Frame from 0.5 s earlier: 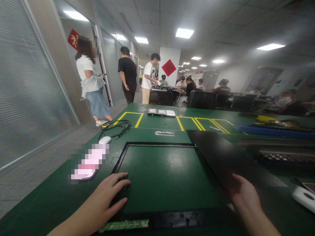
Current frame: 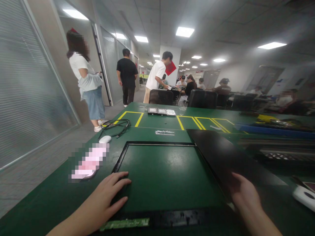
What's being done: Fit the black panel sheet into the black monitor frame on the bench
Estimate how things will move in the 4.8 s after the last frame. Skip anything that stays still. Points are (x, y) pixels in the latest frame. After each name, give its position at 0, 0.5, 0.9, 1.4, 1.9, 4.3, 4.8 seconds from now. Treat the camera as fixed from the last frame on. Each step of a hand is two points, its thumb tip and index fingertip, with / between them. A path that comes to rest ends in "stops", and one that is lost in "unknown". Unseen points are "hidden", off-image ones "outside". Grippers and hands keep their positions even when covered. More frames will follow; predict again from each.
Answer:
black panel sheet: (231, 159) (231, 159) (225, 156) (203, 154) (183, 166) (153, 168) (152, 164)
left hand: (124, 196)/(132, 183) (124, 195)/(131, 182) (125, 196)/(132, 184) (121, 182)/(126, 169) (107, 164)/(109, 157) unknown
right hand: (230, 174)/(233, 171) (229, 173)/(232, 169) (229, 171)/(231, 167) (226, 174)/(224, 170) (229, 180)/(233, 178) (213, 177)/(203, 169) (217, 174)/(213, 169)

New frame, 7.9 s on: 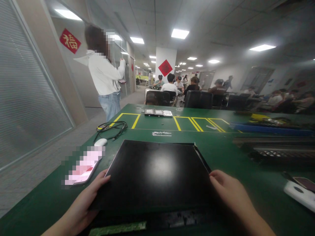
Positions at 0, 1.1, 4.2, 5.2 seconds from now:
left hand: (116, 173)/(116, 166) (116, 181)/(117, 166) stops

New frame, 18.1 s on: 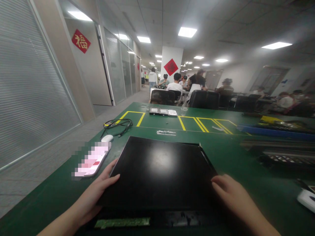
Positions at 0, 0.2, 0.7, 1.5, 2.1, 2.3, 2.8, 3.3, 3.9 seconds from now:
left hand: (124, 171)/(119, 158) (123, 172)/(119, 158) (122, 172)/(119, 159) (124, 171)/(120, 159) (123, 171)/(119, 160) (124, 172)/(120, 160) (118, 173)/(119, 160) (119, 178)/(121, 165) (120, 179)/(121, 167)

